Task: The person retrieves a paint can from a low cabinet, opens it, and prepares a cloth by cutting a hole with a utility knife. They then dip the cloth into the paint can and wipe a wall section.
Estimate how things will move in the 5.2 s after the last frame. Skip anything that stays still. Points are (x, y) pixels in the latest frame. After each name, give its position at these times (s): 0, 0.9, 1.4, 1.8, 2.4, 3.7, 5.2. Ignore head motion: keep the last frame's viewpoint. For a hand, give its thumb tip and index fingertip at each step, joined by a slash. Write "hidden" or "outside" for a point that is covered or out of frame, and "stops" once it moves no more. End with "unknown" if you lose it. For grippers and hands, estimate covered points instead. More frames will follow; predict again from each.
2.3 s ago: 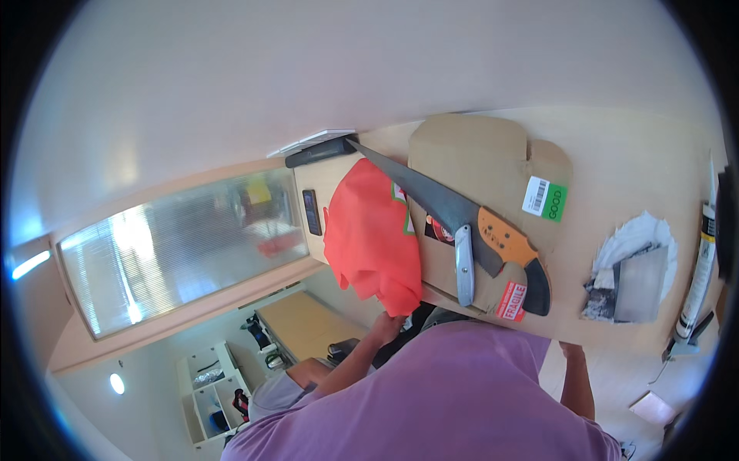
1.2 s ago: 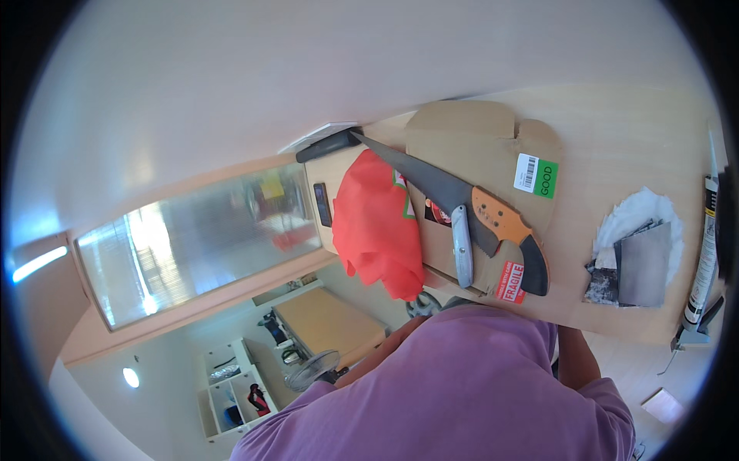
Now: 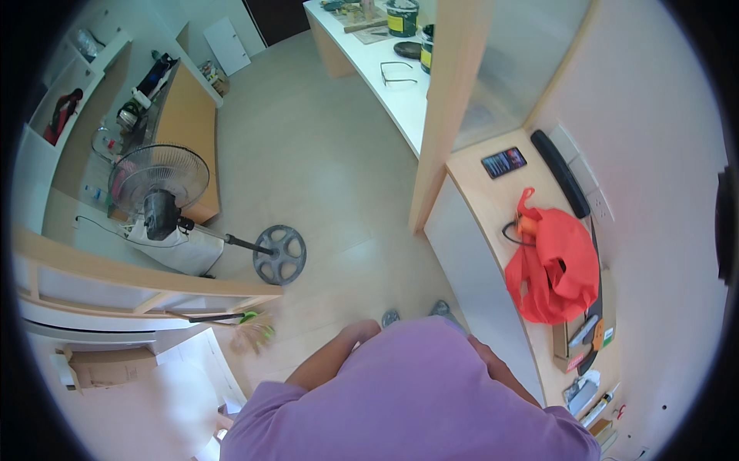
wood-fronted cabinet door, left-hinged: (192, 136) (192, 136) (192, 136) (192, 136) (192, 136) (192, 136) (181, 115)
left hand: (381, 341)/(375, 339) (328, 237)/(326, 249) (286, 173)/(289, 183) (261, 171)/(262, 178) (262, 135)/(264, 143) (170, 117)/(168, 123) (167, 106)/(166, 106)
right hand: (468, 335)/(466, 340) (358, 189)/(362, 192) (408, 197)/(407, 199) (375, 150)/(374, 152) (315, 72)/(317, 76) (248, 61)/(248, 64) (231, 57)/(233, 60)

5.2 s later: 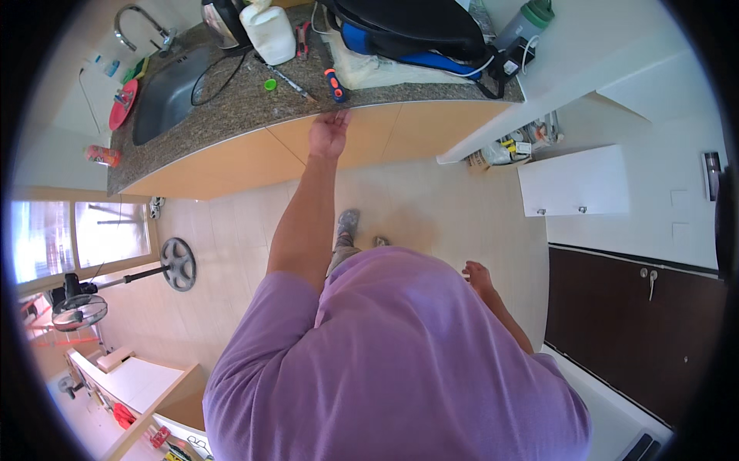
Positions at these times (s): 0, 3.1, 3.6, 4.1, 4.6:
wood-fronted cabinet door, left-hinged: (337, 138) (303, 189) stops
left hand: (328, 113)/(331, 110) (324, 197)/(317, 188) (345, 210)/(334, 205) (337, 198)/(322, 199) unknown
right hand: (468, 266)/(465, 263) (458, 222)/(455, 213) (421, 216)/(420, 209) (390, 162)/(393, 153) (386, 143)/(385, 139)

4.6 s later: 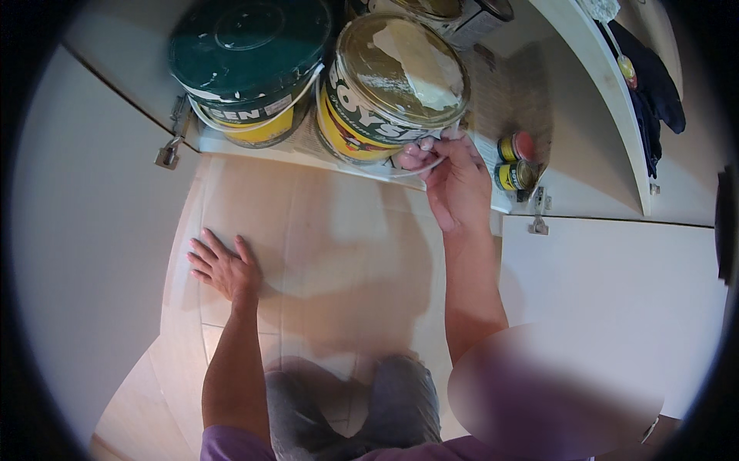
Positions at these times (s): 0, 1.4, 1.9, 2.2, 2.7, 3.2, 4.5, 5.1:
yellow Boysen paint can with brownish lid: (390, 92) (500, 98) (516, 60) (519, 61) (512, 57) (507, 45) stops
yellow paint can with cream drips: (416, 9) (416, 9) (416, 9) (416, 9) (416, 9) (416, 9) (397, 38) (528, 90)
right hand: (440, 145)/(441, 132) (565, 129)/(561, 116) (560, 93)/(556, 91) (540, 90)/(552, 93) (531, 73)/(535, 67) (426, 54)/(435, 50) (470, 54)/(463, 34) (560, 125)/(555, 104)

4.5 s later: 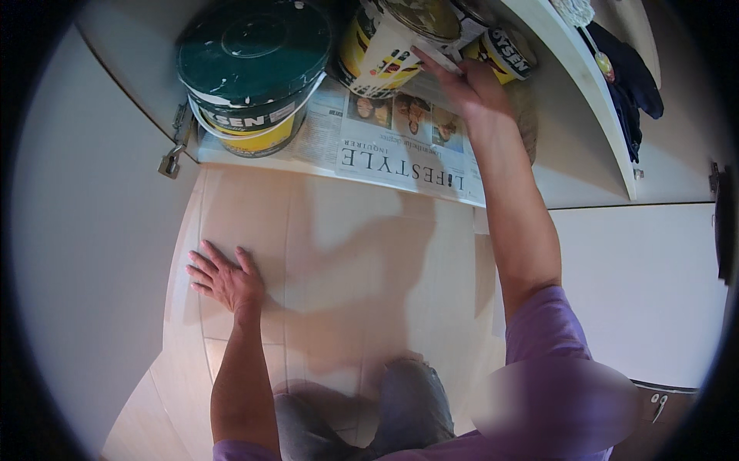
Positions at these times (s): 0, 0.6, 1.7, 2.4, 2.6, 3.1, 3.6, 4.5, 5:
yellow paint can with cream drips: (398, 46) (505, 87) (494, 116) stops
green paint tub with white-splattered teal lid: hidden (382, 17) (382, 17) (417, 21) (462, 113) (331, 326) (336, 318) stops
green paint tub with white lid: hidden hidden hidden hidden hidden hidden outside outside (489, 277)
right hand: (456, 59)/(448, 40) (543, 121)/(537, 101) (441, 33)/(428, 32) (469, 34)/(461, 30) (539, 149)/(524, 148) (405, 320)/(391, 319) outside (454, 10)/(458, 8) (546, 312)/(541, 320)

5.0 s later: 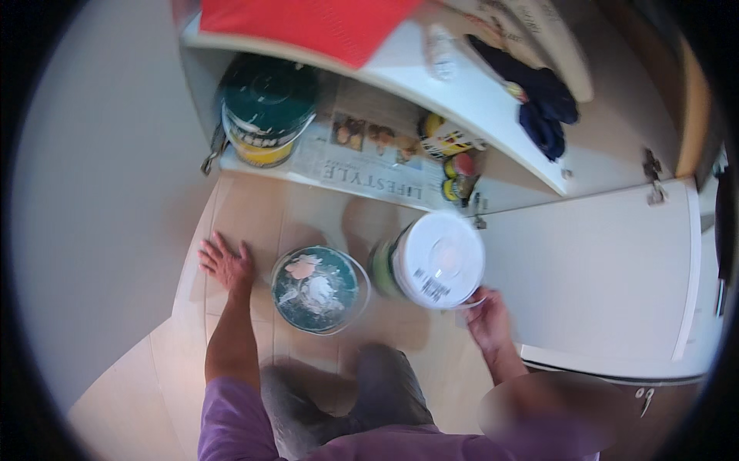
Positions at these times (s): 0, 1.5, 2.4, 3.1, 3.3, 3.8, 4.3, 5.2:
wood-fronted cabinet door, left-hinged: (104, 196) (104, 196) (104, 196) (104, 196) (104, 196) (35, 153) (54, 309) hidden
wood-fronted cabinet door, right-hinged: (589, 277) (589, 277) (589, 277) (589, 277) (589, 277) (589, 277) (589, 277) (608, 264)
green paint tub with white-splattered teal lid: (316, 289) (303, 273) (156, 414) (162, 432) stops
green paint tub with white lid: (432, 260) (403, 318) (221, 388) (208, 393) stops
navy blue cloth: (540, 101) (540, 101) (540, 101) (540, 101) (521, 97) (578, 315) (546, 382) (529, 366)
left hand: (242, 245)/(215, 233) (338, 293)/(337, 285) (147, 425)/(140, 421) (222, 456)/(208, 453) (233, 432)/(234, 432) unknown
right hand: (486, 292)/(482, 297) (420, 316)/(409, 318) (222, 393)/(228, 393) (392, 195)/(387, 191) (522, 102)/(542, 77) (603, 312)/(596, 295) (577, 355)/(579, 353) (580, 332)/(586, 315)

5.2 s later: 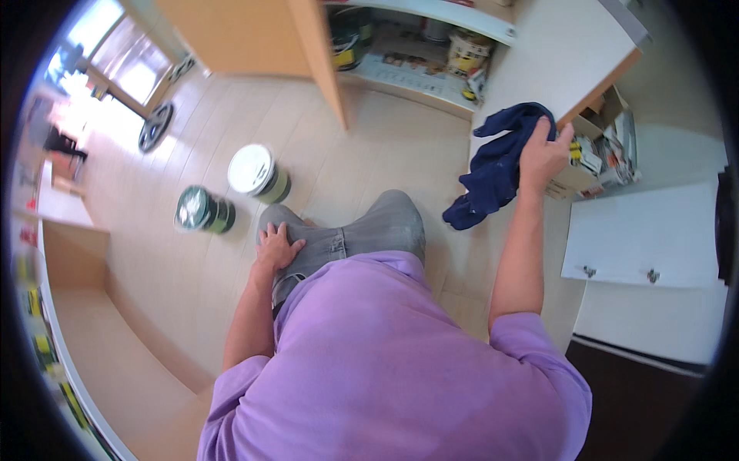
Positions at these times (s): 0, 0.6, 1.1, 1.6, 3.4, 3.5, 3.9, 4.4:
wood-fronted cabinet door, right-hinged: (560, 63) (442, 44) (429, 24) stops
navy blue cloth: (499, 164) (346, 170) (245, 194) (187, 177) (233, 213) (232, 214) (219, 233) (221, 238)
left hand: (304, 242)/(281, 223) (248, 251)/(228, 235) (175, 199)/(184, 193) (103, 152)/(116, 148) (159, 213)/(169, 219) (158, 214)/(168, 221) (173, 205)/(166, 198) (184, 206)/(178, 196)
right hand: (544, 115)/(565, 121) (348, 135)/(348, 129) (255, 159)/(270, 165) (213, 117)/(231, 114) (228, 172)/(234, 175) (225, 177)/(232, 175) (197, 194)/(213, 208) (191, 199)/(203, 192)

